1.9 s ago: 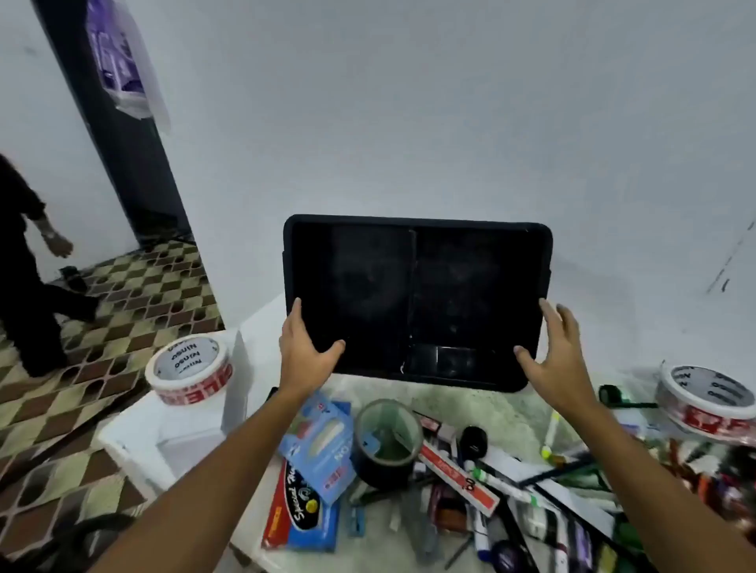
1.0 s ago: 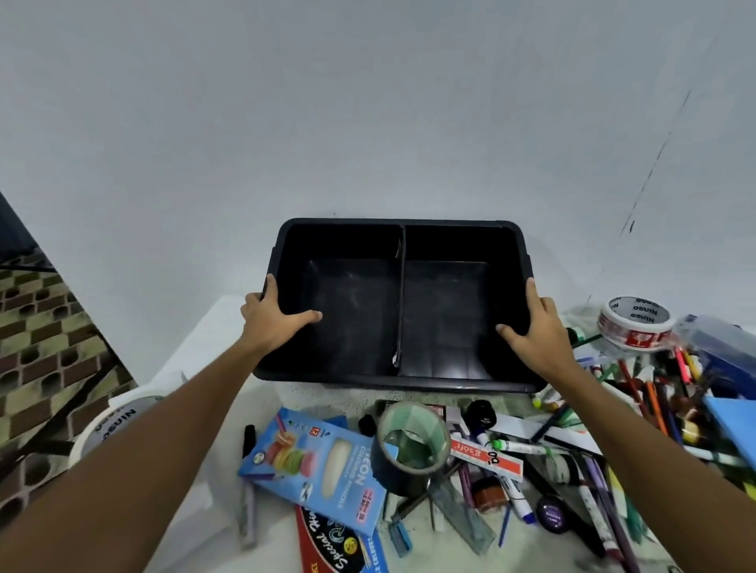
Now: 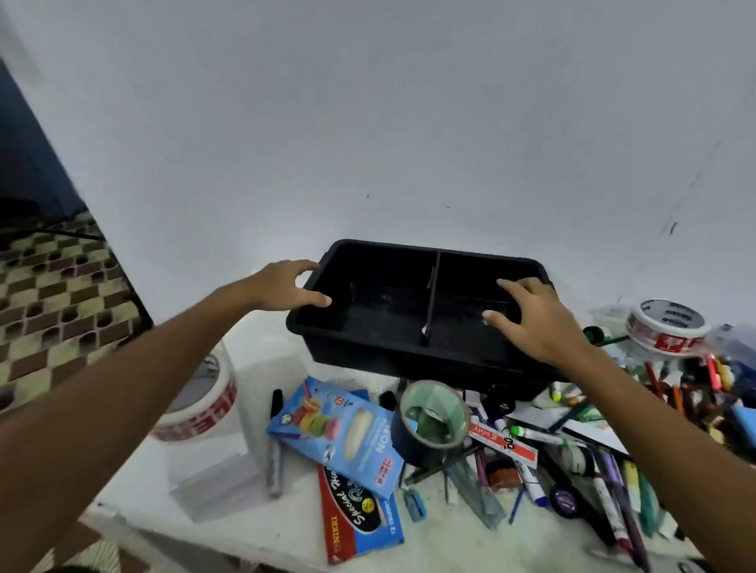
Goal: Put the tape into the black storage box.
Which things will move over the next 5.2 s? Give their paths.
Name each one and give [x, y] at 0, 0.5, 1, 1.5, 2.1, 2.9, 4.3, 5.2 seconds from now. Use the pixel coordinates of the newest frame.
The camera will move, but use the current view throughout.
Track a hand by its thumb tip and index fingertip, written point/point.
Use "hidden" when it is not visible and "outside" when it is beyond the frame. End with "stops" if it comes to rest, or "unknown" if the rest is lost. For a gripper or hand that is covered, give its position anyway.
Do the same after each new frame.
white tape roll with red print: [195, 398] [205, 391] [283, 313] [353, 268] [369, 289] hidden hidden [363, 280]
black tape roll with green core: [430, 422] [420, 422] [413, 324] [400, 257] [398, 286] hidden hidden hidden
white tape roll with red print: [667, 327] [667, 327] [667, 327] [667, 327] [667, 327] [630, 303] [526, 265] [351, 306]
black tape roll with green core: hidden hidden hidden hidden hidden outside [646, 259] [389, 287]
left hand: [337, 300]/[321, 268] [238, 415]/[219, 340] [309, 337]/[312, 266] [363, 294]/[379, 245] [367, 314]/[387, 268] [547, 273]/[558, 256] [557, 281]/[570, 230] [357, 326]/[373, 271]
right hand: [485, 313]/[501, 280] [421, 475]/[394, 376] [403, 364]/[387, 275] [387, 281]/[397, 231] [395, 309]/[403, 271] [615, 289]/[629, 272] [609, 274]/[628, 227] [381, 319]/[388, 267]

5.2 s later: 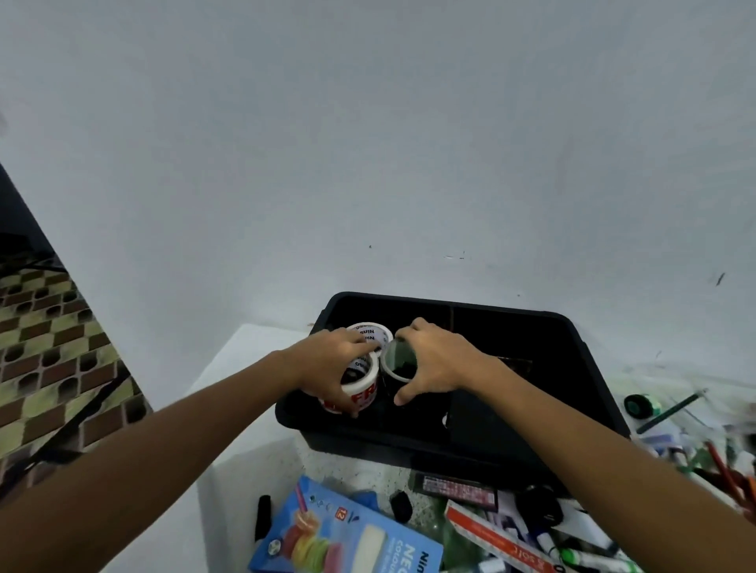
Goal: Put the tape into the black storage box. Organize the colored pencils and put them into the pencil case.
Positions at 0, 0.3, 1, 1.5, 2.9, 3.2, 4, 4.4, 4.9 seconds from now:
black divided storage box: [451, 388] [451, 388] [451, 388] [453, 393] [416, 400] stops
white tape roll with red print: [354, 380] [361, 399] [356, 391] [343, 410] stops
black tape roll with green core: [400, 365] [398, 389] [412, 412] stops
left hand: [362, 410]/[379, 337] [362, 418]/[382, 356] [366, 409]/[375, 340] [367, 428]/[349, 349] [696, 447]/[674, 380] outside outside outside outside
right hand: [392, 403]/[397, 333] [403, 433]/[405, 359] [408, 368]/[418, 328] [549, 404]/[578, 369] [729, 454]/[729, 408] outside outside outside outside

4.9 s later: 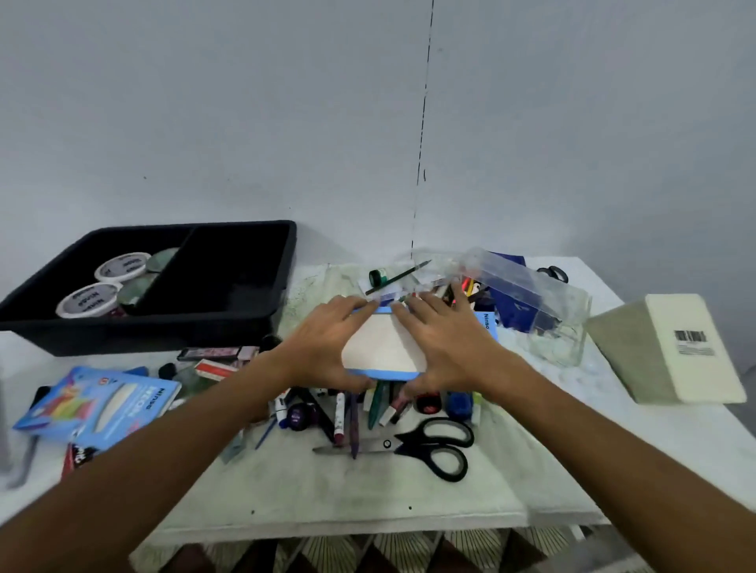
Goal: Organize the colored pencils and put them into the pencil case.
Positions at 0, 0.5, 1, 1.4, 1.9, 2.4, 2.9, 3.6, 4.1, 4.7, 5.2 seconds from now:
blue cardboard pencil case tray: [413, 344] [456, 329] [456, 440] [450, 477] [443, 434] [434, 470] [412, 466] [402, 471] stops
bunch of black, blue and brown pencils: hidden hidden hidden hidden hidden hidden hidden hidden [472, 288] [507, 339] [443, 324]
large black-handled scissors: [416, 447] [416, 447] [413, 427] [411, 413] [411, 385] [411, 393] stops
left hand: [376, 377]/[374, 300] [394, 454]/[382, 371] [374, 435]/[373, 388] [392, 415]/[383, 360] [387, 388]/[377, 349] [393, 404]/[378, 353] [375, 516]/[366, 428] [348, 404]/[341, 376] [383, 336]/[384, 329] [425, 345]/[404, 356] [413, 355]/[405, 359]
right hand: [397, 391]/[395, 302] [446, 374]/[449, 290] [457, 501]/[425, 388] [451, 532]/[423, 423] [439, 483]/[419, 387] [437, 530]/[407, 423] [410, 530]/[406, 437] [386, 342]/[394, 341] [498, 238]/[495, 242] [487, 290]/[471, 296] [438, 296]/[429, 296]

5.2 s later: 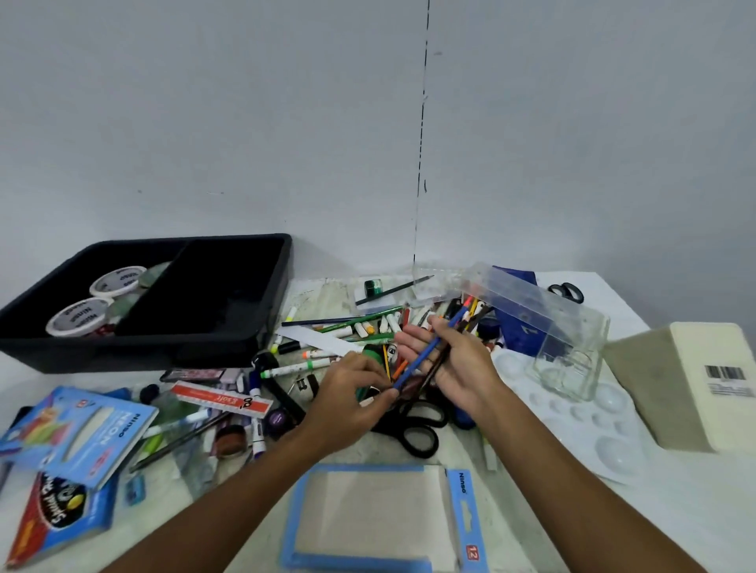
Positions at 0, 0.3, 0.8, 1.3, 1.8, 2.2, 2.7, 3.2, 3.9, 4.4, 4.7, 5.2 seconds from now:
bunch of black, blue and brown pencils: [435, 352] [484, 346] [486, 365] [502, 354] [537, 370] [483, 362] [416, 339] [407, 345] [349, 445] [366, 483] [365, 512] [368, 526]
left hand: [399, 388]/[392, 391] [413, 362]/[401, 368] [405, 347]/[400, 351] [454, 343]/[448, 349] [453, 316]/[454, 328] [392, 315]/[396, 327] [339, 351]/[356, 360] [396, 383]/[404, 393] [319, 462]/[310, 467] outside/[315, 485] outside/[307, 479] outside/[307, 479]
right hand: [430, 321]/[421, 320] [488, 308]/[465, 306] [491, 324]/[469, 324] [508, 314]/[492, 313] [545, 328]/[529, 325] [490, 328]/[480, 328] [425, 302]/[417, 299] [401, 312]/[388, 307] [340, 462]/[339, 466] [345, 493]/[342, 498] [347, 523]/[360, 521] [357, 499]/[354, 480]

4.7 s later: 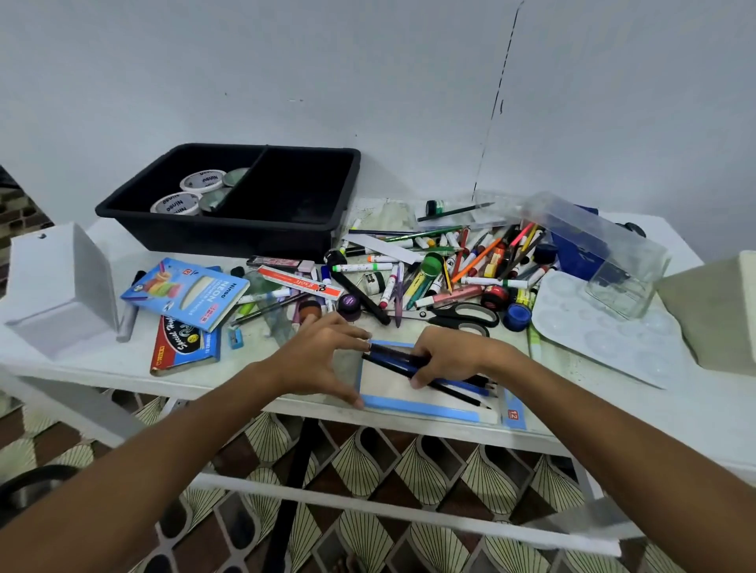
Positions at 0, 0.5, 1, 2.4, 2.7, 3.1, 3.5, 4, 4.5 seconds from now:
blue cardboard pencil case tray: [437, 385] [437, 384] [438, 387] [427, 366] stops
bunch of black, blue and brown pencils: [425, 375] [425, 388] [423, 387] [441, 395] [441, 395] [441, 395] hidden hidden hidden
bunch of orange, green and dark pencils: hidden hidden hidden hidden hidden hidden [521, 229] [542, 231] [531, 234]
left hand: [368, 405]/[374, 349] [368, 405]/[374, 348] [403, 394]/[393, 358] [410, 311]/[397, 303] [451, 270]/[442, 267] [466, 262]/[455, 270] [496, 248]/[488, 256] [439, 222]/[438, 219] [465, 225]/[462, 219]
right hand: [409, 381]/[420, 380] [417, 367]/[414, 354] [423, 352]/[418, 352] [474, 274]/[468, 270] [506, 248]/[498, 241] [540, 245]/[530, 237] [510, 197]/[498, 204] [540, 193]/[521, 195] [527, 197]/[509, 198]

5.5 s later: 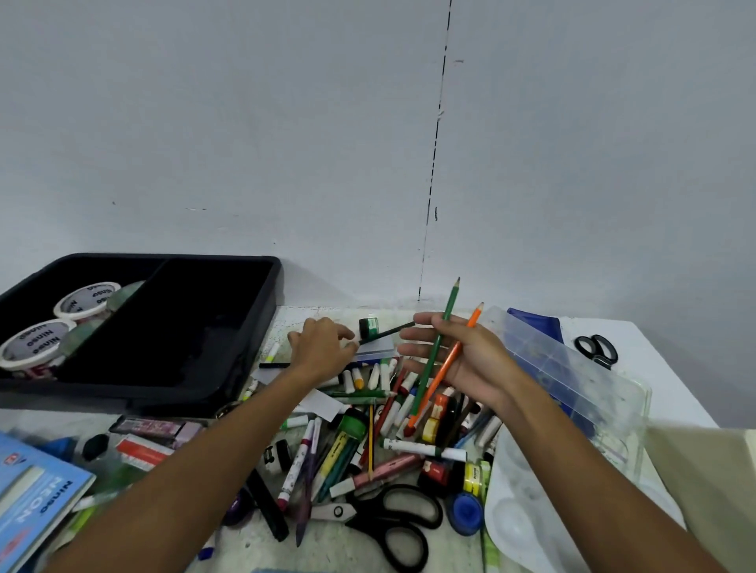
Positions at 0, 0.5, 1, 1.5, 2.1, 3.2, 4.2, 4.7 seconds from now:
bunch of orange, green and dark pencils: [439, 359] [428, 362] [401, 358] [423, 353] [417, 358] [359, 439] outside outside
left hand: [357, 339]/[353, 336] [333, 335]/[336, 340] [356, 390]/[359, 391] [304, 360]/[310, 353] [320, 361]/[320, 353] [334, 494]/[343, 512] outside outside
right hand: [430, 321]/[411, 323] [427, 328]/[412, 324] [394, 328]/[387, 320] [418, 324]/[406, 315] [407, 328]/[393, 317] [336, 393]/[342, 367] outside outside

